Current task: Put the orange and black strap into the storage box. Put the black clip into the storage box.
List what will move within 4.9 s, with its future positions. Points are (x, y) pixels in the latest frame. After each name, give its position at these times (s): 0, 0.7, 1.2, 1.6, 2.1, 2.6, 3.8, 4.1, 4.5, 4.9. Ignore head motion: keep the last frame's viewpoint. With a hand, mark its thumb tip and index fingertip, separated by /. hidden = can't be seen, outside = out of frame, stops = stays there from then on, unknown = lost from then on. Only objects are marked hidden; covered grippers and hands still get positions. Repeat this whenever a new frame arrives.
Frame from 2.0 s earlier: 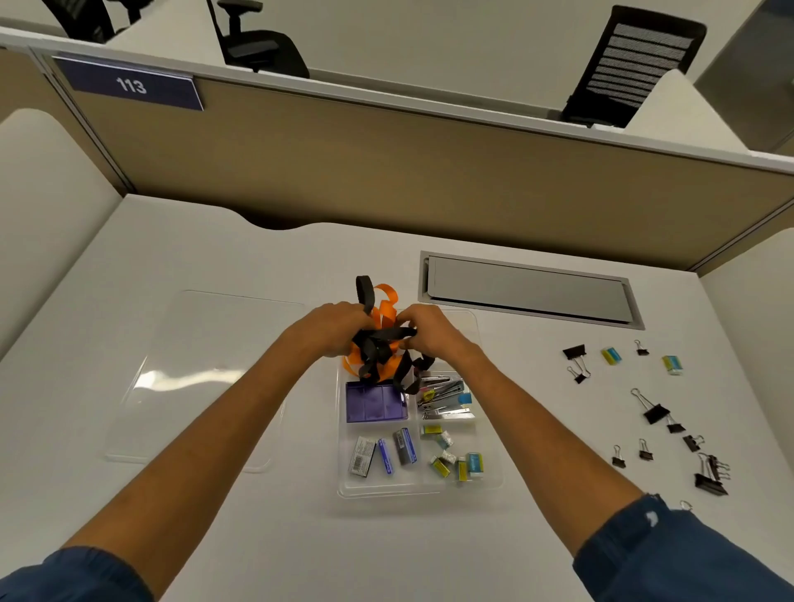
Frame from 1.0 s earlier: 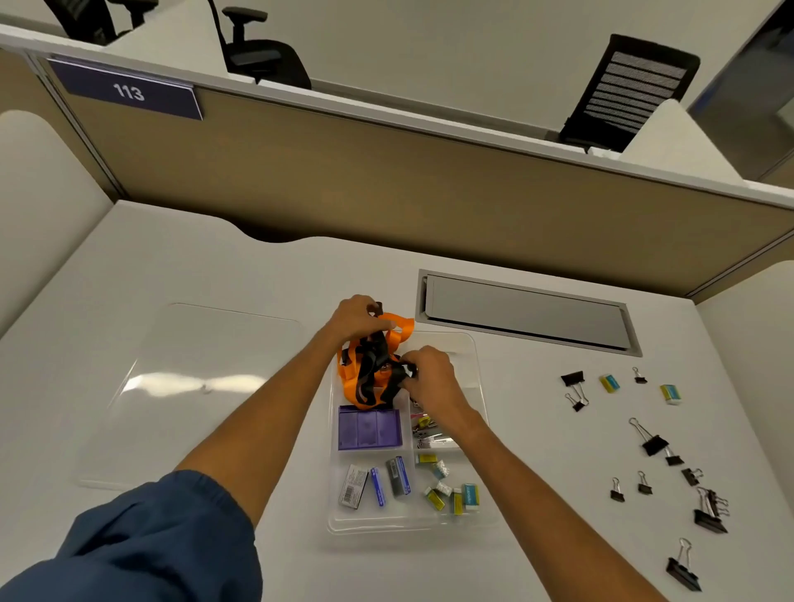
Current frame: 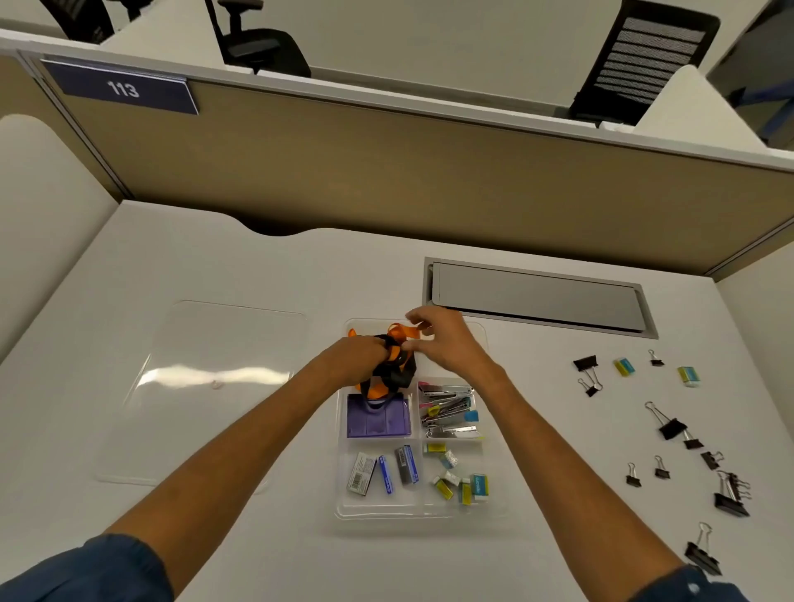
left hand: (385, 375)/(384, 365) (338, 393)/(370, 355) (384, 348)/(380, 341) (386, 352)/(372, 348) (375, 385)/(376, 369) (378, 353)/(366, 348) (382, 331)/(383, 312) (468, 358)/(473, 340) (587, 413)/(595, 388) (649, 433)/(675, 409)
right hand: (400, 348)/(406, 320) (388, 364)/(386, 362) (406, 338)/(394, 337) (400, 391)/(388, 366) (391, 347)/(394, 355) (387, 348)/(394, 331) (434, 353)/(438, 332) (512, 392)/(516, 371) (642, 454)/(645, 437) (712, 485)/(744, 468)

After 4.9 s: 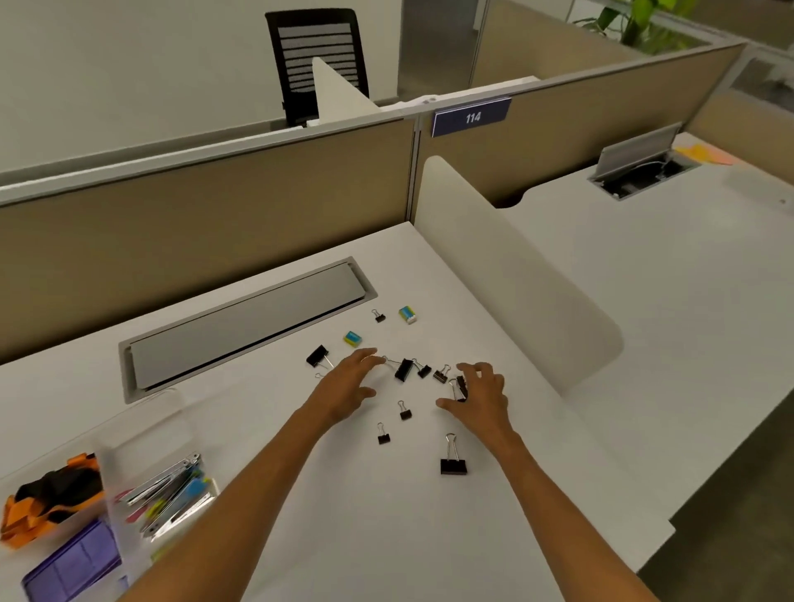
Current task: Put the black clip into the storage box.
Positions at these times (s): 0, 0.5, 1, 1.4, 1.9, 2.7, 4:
bunch of black binder clips: (403, 369) (404, 368) hidden hidden hidden hidden (306, 377)
large black binder clip: (462, 389) (448, 382) (435, 377) (426, 373) (424, 373) (423, 378) (420, 383)
left hand: (373, 391)/(384, 357) (407, 382)/(409, 355) (354, 345)/(365, 348) (318, 348)/(299, 355) (336, 366)/(315, 367) (328, 363)/(319, 380) (299, 362)/(316, 375)
right hand: (436, 401)/(456, 369) (420, 376)/(427, 362) (435, 378)/(438, 380) (432, 376)/(438, 379) (433, 378)/(436, 378) (429, 378)/(435, 389) (420, 378)/(426, 381)

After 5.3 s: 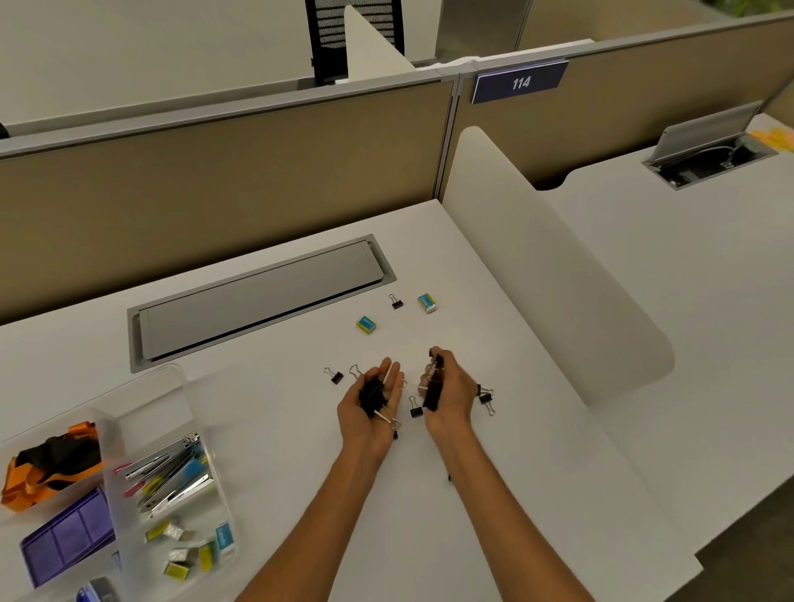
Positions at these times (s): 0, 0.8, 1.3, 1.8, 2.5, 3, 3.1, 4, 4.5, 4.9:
bunch of black binder clips: (372, 396) (344, 391) (319, 399) (296, 421) (291, 427) (283, 428) (285, 427) (337, 426) (356, 430) (367, 434)
small black binder clip: (390, 432) (390, 432) (390, 432) (390, 432) (370, 387) hidden hidden hidden hidden hidden
pair of small black binder clips: (484, 396) (484, 396) (484, 396) (484, 396) (484, 396) (484, 396) (484, 396) (484, 396) (482, 394) (500, 416)
left hand: (374, 375)/(385, 371) (321, 370)/(354, 362) (294, 374)/(322, 369) (271, 398)/(299, 393) (265, 405)/(294, 400) (257, 407)/(286, 399) (259, 405)/(288, 398) (318, 398)/(344, 399) (340, 399)/(368, 403) (353, 402)/(381, 407)
right hand: (431, 349)/(431, 359) (368, 397)/(357, 371) (423, 409)/(424, 389) (404, 424)/(403, 415) (362, 388)/(360, 376) (331, 374)/(337, 368) (336, 373)/(341, 369) (493, 403)/(500, 398) (475, 399)/(482, 395) (485, 419)/(485, 407)

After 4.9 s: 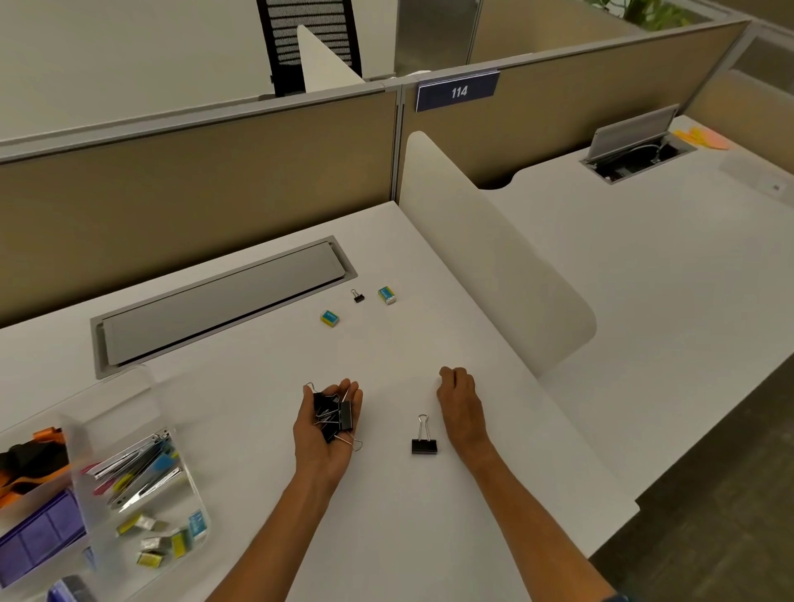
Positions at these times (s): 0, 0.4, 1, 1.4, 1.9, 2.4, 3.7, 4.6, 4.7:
bunch of black binder clips: (331, 415) (337, 418) (343, 428) (334, 430) (247, 425) (103, 429) (119, 414) stops
large black binder clip: (424, 444) (424, 444) (422, 443) (377, 412) (260, 400) hidden hidden hidden hidden
pair of small black binder clips: (456, 391) (475, 410) hidden hidden hidden hidden hidden hidden hidden
left hand: (316, 384)/(342, 387) (323, 390)/(350, 393) (329, 400)/(356, 405) (312, 405)/(343, 404) (200, 415)/(234, 403) (37, 421)/(74, 401) outside/(28, 392) outside/(38, 416) outside/(39, 415)
right hand: (442, 395)/(441, 383) (471, 401)/(465, 395) (409, 445)/(437, 448) (377, 416)/(369, 430) (258, 413)/(246, 404) (80, 432)/(70, 412) (134, 356)/(123, 363) (75, 461)/(93, 449) (71, 455)/(93, 449)

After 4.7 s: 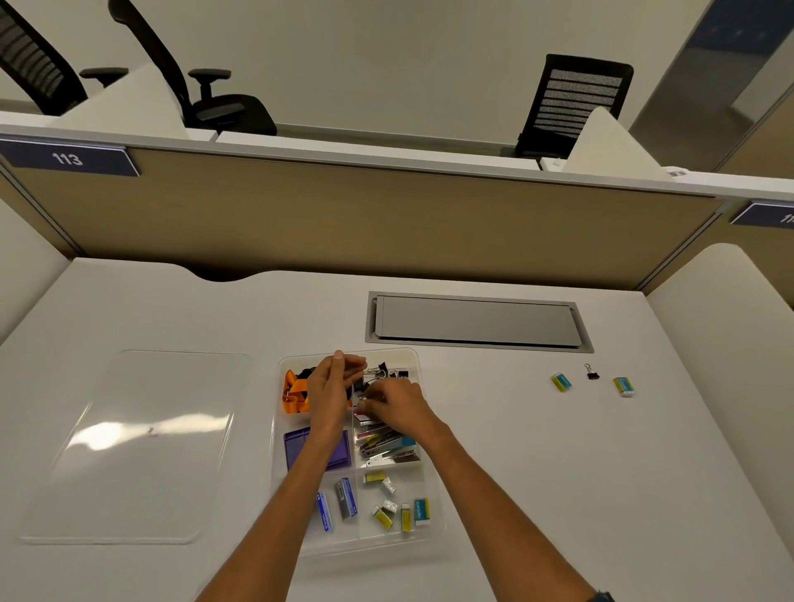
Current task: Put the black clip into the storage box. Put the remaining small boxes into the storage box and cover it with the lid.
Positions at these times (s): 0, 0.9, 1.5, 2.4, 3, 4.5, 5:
small blue and yellow box: (562, 382) (562, 382) (562, 382) (544, 385) (394, 460) hidden hidden
small blue and yellow box: (624, 386) (624, 386) (624, 386) (587, 380) (433, 468) hidden hidden
small black binder clip: (593, 374) (593, 374) (593, 374) (593, 374) (593, 374) (593, 374) (563, 379)
left hand: (340, 356)/(359, 360) (406, 346)/(415, 348) (570, 397)/(556, 371) (557, 391)/(546, 376) (406, 470)/(400, 441) (469, 447)/(479, 432) (453, 426)/(461, 409)
right hand: (360, 400)/(366, 401) (474, 374)/(474, 367) (630, 409)/(633, 397) (592, 395)/(590, 371) (429, 489)/(428, 454) (593, 378)/(611, 379) (568, 375)/(569, 376)

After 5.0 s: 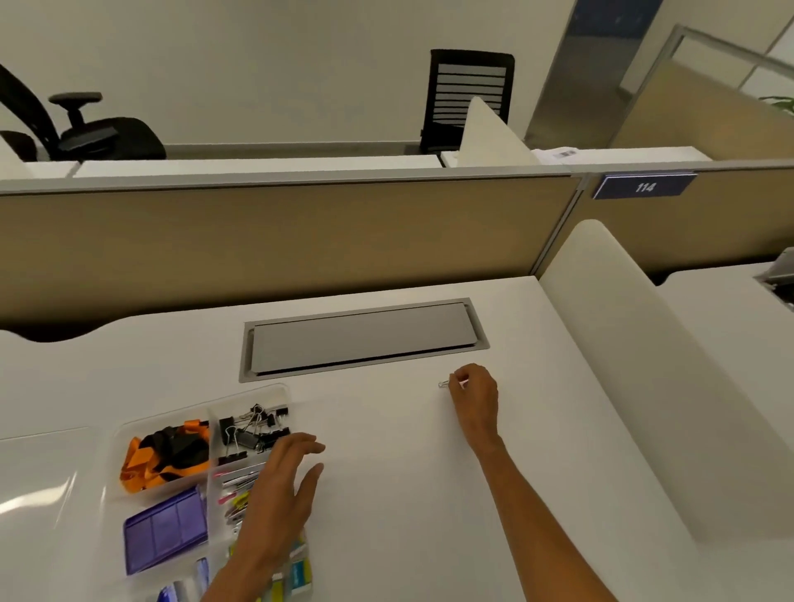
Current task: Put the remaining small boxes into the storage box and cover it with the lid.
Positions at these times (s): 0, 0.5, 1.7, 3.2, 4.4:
clear plastic lid: (35, 515) (35, 515) (35, 515) outside outside
small black binder clip: (457, 382) (437, 388) hidden hidden hidden
left hand: (320, 469)/(324, 449) (248, 492)/(253, 472) (103, 542)/(95, 519) outside (223, 541)/(228, 513)
right hand: (455, 380)/(456, 381) (425, 393)/(435, 387) (264, 427)/(258, 404) (263, 485)/(282, 444) (265, 498)/(264, 506)

